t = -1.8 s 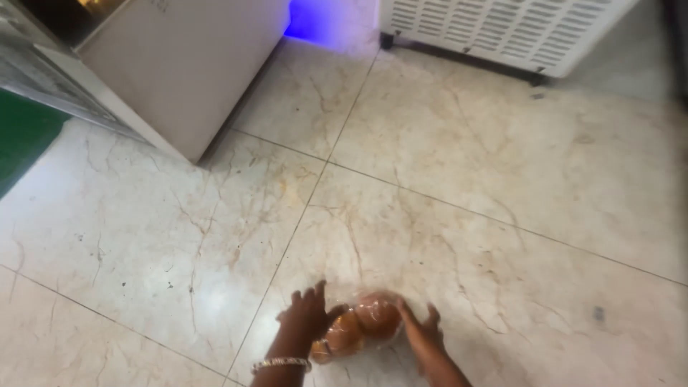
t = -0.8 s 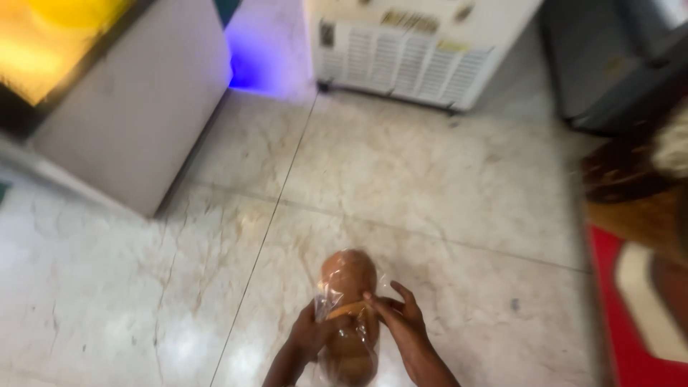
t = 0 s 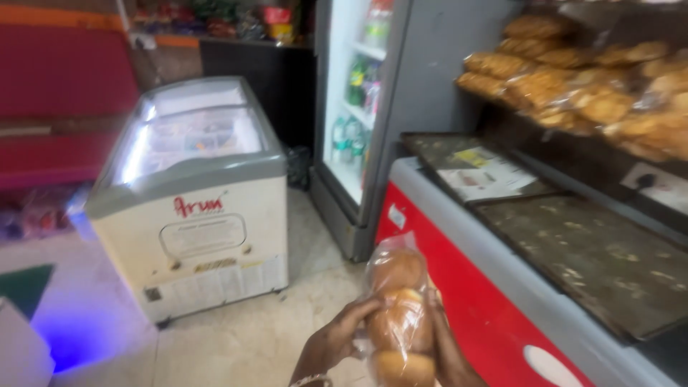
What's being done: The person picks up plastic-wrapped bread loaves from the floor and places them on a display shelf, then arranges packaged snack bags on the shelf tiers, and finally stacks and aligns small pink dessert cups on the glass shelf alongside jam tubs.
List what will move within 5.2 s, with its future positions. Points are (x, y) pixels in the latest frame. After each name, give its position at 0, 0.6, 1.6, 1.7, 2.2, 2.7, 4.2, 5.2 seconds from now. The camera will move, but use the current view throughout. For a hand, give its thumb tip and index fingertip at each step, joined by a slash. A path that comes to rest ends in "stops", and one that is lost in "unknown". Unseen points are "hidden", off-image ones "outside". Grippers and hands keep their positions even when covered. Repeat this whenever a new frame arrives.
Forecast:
plastic-wrapped pack of golden buns: (400, 317) (599, 252) outside outside outside outside outside outside
left hand: (377, 303)/(379, 298) (548, 206)/(529, 217) (673, 301)/(654, 280) (672, 297)/(652, 279) (683, 279)/(660, 261) outside (585, 378)/(613, 356) outside
right hand: (441, 289)/(423, 286) (615, 229)/(576, 239) (684, 323)/outside (685, 321)/outside outside outside outside outside

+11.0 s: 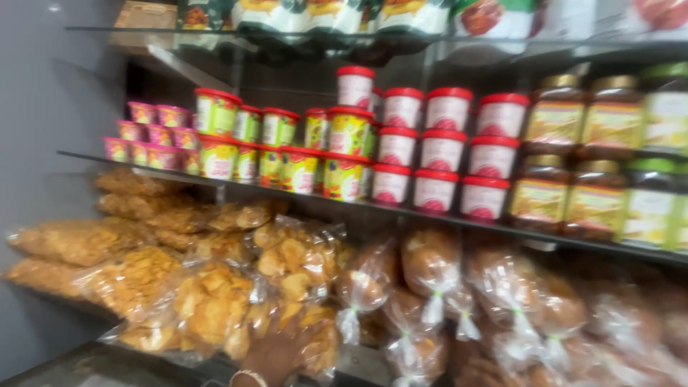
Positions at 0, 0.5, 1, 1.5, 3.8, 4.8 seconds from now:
clear bag of potato chips: (296, 258) (296, 258) (281, 246) (259, 241) (244, 231) (244, 231)
clear bag of potato chips: (210, 304) (210, 304) (188, 283) (210, 295) (200, 267) (168, 254)
clear bag of potato chips: (296, 333) (296, 333) (296, 333) (296, 333) (242, 300) (206, 302)
clear bag of orange flake mixture: (131, 282) (131, 282) (131, 282) (131, 282) (131, 282) (113, 277)
left hand: (304, 368)/(322, 321) (307, 337)/(319, 314) (235, 324)/(249, 278) (233, 328)/(244, 277) (185, 309)/(205, 293) (140, 315)/(177, 297)

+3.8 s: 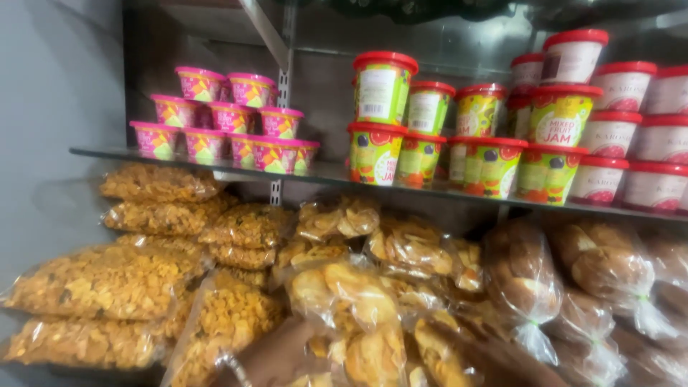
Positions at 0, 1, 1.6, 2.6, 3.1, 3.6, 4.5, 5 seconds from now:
clear bag of potato chips: (346, 306) (322, 299) (311, 295) (333, 314) (348, 319) (350, 318) (365, 312) (346, 300)
clear bag of potato chips: (451, 349) (438, 370) (438, 370) (438, 370) (452, 379) (466, 375) (473, 366) (473, 366)
clear bag of orange flake mixture: (224, 326) (201, 342) (193, 304) (212, 337) (212, 337) (212, 337) (214, 329) (199, 315)
left hand: (337, 369)/(339, 336) (218, 379)/(273, 344) (177, 294)/(227, 263) (374, 262)/(351, 250) (381, 295)/(346, 263) (382, 291)/(340, 262) (196, 339)/(207, 312) (173, 338)/(199, 312)
right hand: outside/(435, 357) (302, 305)/(318, 247) (303, 303)/(325, 245) (407, 281)/(404, 259) outside/(429, 363) outside/(459, 368) (328, 281)/(311, 234) unknown

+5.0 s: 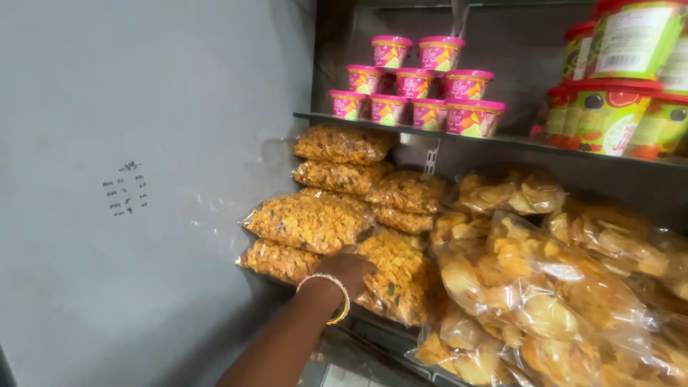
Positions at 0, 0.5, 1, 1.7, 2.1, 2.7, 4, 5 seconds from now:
clear bag of potato chips: (543, 288) (543, 288) (543, 288) (543, 288) (543, 288) (539, 271) (506, 311) (498, 282)
clear bag of potato chips: outside outside outside hidden hidden hidden outside (640, 214)
clear bag of orange flake mixture: (392, 274) (384, 275) (380, 242) (408, 240) stops
left hand: (358, 289)/(375, 273) (354, 287)/(370, 274) (372, 218)/(349, 237) (391, 258)/(396, 226) (394, 261)/(397, 227) (560, 318)/(493, 261) (538, 311)/(528, 242) (524, 263)/(505, 253)

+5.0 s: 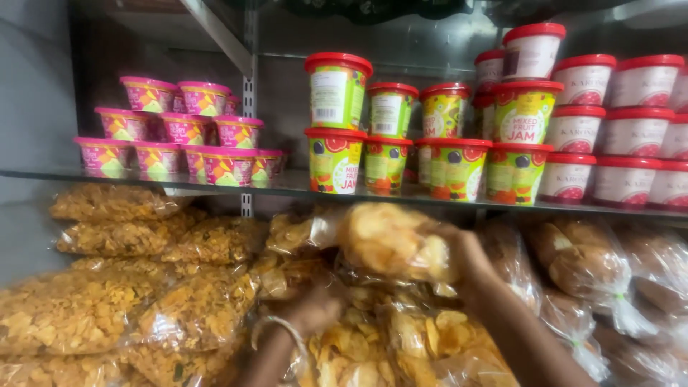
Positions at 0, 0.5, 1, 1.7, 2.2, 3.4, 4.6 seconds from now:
clear bag of potato chips: (317, 322) (318, 325) (318, 327) (321, 329) (299, 305) (355, 217) (349, 224)
clear bag of potato chips: (396, 242) (430, 229) (438, 246) stops
clear bag of potato chips: outside outside outside outside outside outside (325, 322)
right hand: (425, 233)/(414, 232) (458, 222)/(459, 207) (450, 227)/(454, 225) (317, 380)/(315, 332) (323, 328)/(322, 283) (360, 229)/(359, 203) (356, 356)/(345, 301)

